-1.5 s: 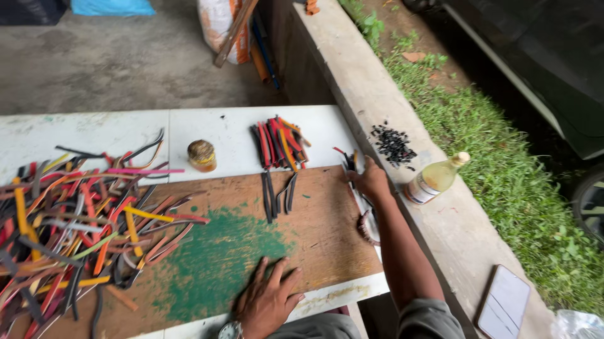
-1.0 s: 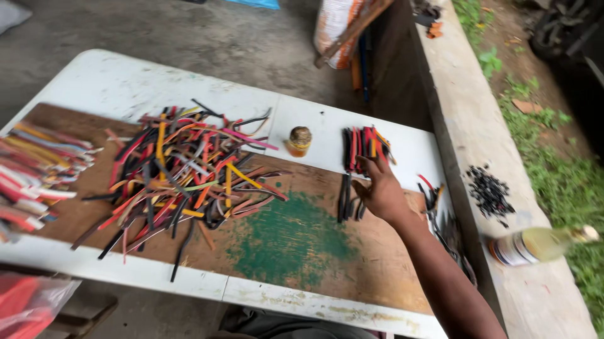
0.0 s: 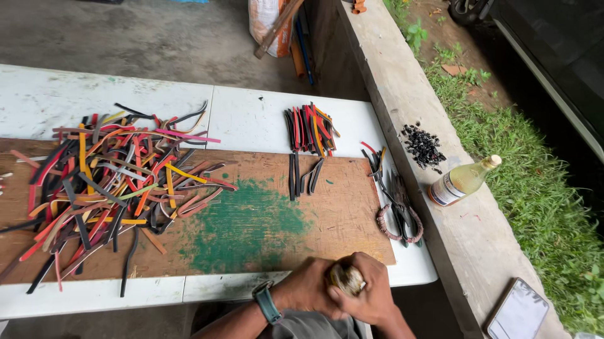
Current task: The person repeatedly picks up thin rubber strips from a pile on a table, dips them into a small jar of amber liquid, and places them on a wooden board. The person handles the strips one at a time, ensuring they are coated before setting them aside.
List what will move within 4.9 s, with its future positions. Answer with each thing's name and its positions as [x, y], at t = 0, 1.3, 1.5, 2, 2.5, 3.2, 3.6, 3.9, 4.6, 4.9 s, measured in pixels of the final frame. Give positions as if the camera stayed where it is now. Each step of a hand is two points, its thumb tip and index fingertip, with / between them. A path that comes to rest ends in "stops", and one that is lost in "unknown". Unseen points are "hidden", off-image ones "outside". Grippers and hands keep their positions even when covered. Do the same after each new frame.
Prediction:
small glass jar of amber liquid: [340, 280] [327, 222] [327, 222] [340, 221] [342, 220] [343, 223] [341, 219] stops
crusty round jar lid: [350, 279] [349, 194] stops
tan-brown rubber strip: hidden hidden hidden hidden hidden hidden [197, 181] [255, 218] [287, 228] [294, 241]
left hand: [340, 317]/[341, 288] [205, 218]/[199, 212] [167, 205]/[159, 198] [158, 184]/[156, 181] [179, 209]/[170, 195] [206, 199]/[203, 201] [193, 193]/[189, 185] [248, 234]/[252, 214] [277, 242]/[286, 211] [285, 253]/[296, 221]
right hand: [334, 291]/[342, 265] [368, 210]/[379, 193] [335, 245]/[350, 197] [333, 232]/[355, 198] [336, 232]/[355, 198] [343, 240]/[361, 205] [338, 243]/[345, 216] [341, 243]/[343, 216] [341, 262]/[346, 222] [334, 258]/[324, 210]

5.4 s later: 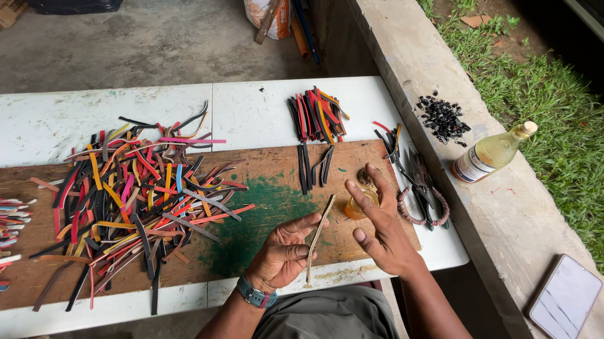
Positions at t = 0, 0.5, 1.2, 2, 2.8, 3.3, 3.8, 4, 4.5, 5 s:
tan-brown rubber strip: [314, 238] [313, 241] [313, 237] [308, 228] [314, 217] [314, 213] [312, 210] [295, 198] [296, 162] [293, 168]
left hand: [307, 249]/[317, 216] [306, 252]/[317, 219] [307, 246]/[317, 212] [305, 236]/[309, 215] [310, 240]/[317, 206] [309, 233]/[316, 199] [309, 235]/[315, 200] [297, 206]/[294, 178] [295, 173]/[300, 151] [275, 231]/[280, 228]
right hand: [354, 234]/[349, 187] [346, 242]/[339, 196] [333, 265]/[321, 226] [375, 218]/[374, 199] [354, 251]/[349, 213] [334, 278]/[317, 245] [329, 286]/[317, 255] [344, 274]/[336, 245] [354, 264]/[352, 241] [366, 238]/[371, 213]

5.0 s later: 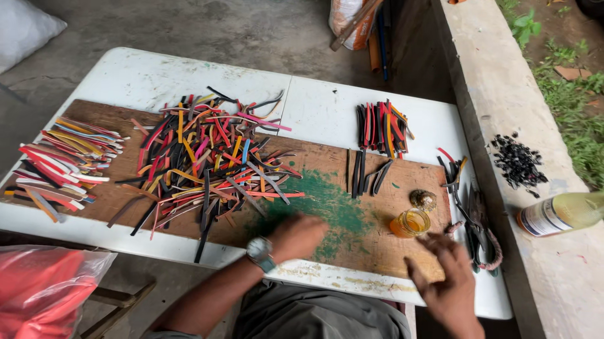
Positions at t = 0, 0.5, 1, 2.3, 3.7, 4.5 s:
light gray rubber strip: [270, 182] [286, 188] [303, 196] [352, 247] [347, 240] [354, 239]
left hand: [314, 229]/[319, 228] [270, 188]/[277, 186] [308, 185]/[310, 174] [348, 240]/[361, 217] [343, 228]/[345, 216] [347, 240]/[358, 213]
right hand: [410, 264]/[422, 240] [409, 251]/[418, 227] [410, 255]/[415, 227] [378, 271]/[384, 223] [415, 246]/[418, 228] [361, 275]/[362, 231]

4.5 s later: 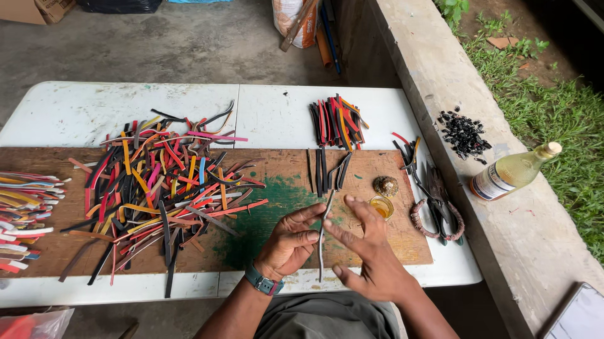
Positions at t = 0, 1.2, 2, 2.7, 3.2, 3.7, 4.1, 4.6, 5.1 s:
light gray rubber strip: [322, 234] [320, 229] [318, 229] [327, 213] [323, 202] [325, 220] [322, 211] [320, 233] [305, 176]
left hand: [315, 237]/[322, 208] [313, 232]/[318, 209] [316, 243]/[316, 210] [325, 231]/[325, 199] [324, 232]/[321, 185] [318, 246]/[324, 194] [313, 249]/[322, 191] [313, 262]/[325, 200] [305, 196]/[302, 158]
right hand: [333, 268]/[327, 225] [341, 268]/[334, 226] [385, 229]/[385, 213] [353, 271]/[333, 219] [334, 274]/[333, 228] [342, 306]/[324, 262] [332, 306]/[323, 269] [325, 267]/[320, 232] [376, 256]/[381, 220]

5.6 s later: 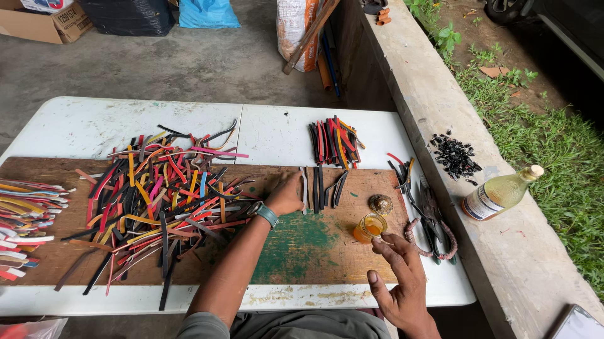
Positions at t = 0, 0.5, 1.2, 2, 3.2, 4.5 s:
dark gray rubber strip: hidden hidden [226, 169] [313, 249] [314, 256] [315, 263]
left hand: [302, 207]/[297, 172] [285, 250]/[283, 238] [216, 178]/[215, 173] [308, 246]/[311, 221] [309, 255]/[313, 226] [311, 260]/[320, 230]
right hand: [372, 269]/[377, 242] [380, 254]/[392, 227] [367, 252]/[381, 228] [360, 279]/[355, 232] [369, 252]/[361, 214] [335, 276]/[330, 236]

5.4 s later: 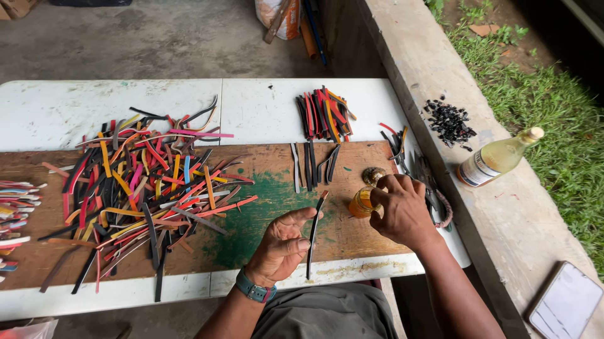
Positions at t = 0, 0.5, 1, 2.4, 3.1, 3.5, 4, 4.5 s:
dark gray rubber strip: [312, 234] [317, 231] [315, 237] [294, 221] [314, 224] [312, 228] [308, 232] [286, 161]
left hand: [305, 245]/[310, 214] [312, 242]/[318, 205] [308, 241]/[315, 212] [291, 241]/[291, 197] [308, 244]/[317, 197] [305, 247]/[314, 199] [302, 251]/[311, 203] [289, 173]/[289, 149]
right hand: [374, 215]/[373, 200] [335, 271]/[328, 222] [335, 263]/[330, 217] [369, 218]/[368, 206] [328, 269]/[321, 232] [325, 263]/[320, 227] [329, 240]/[327, 205] [360, 247]/[362, 216]

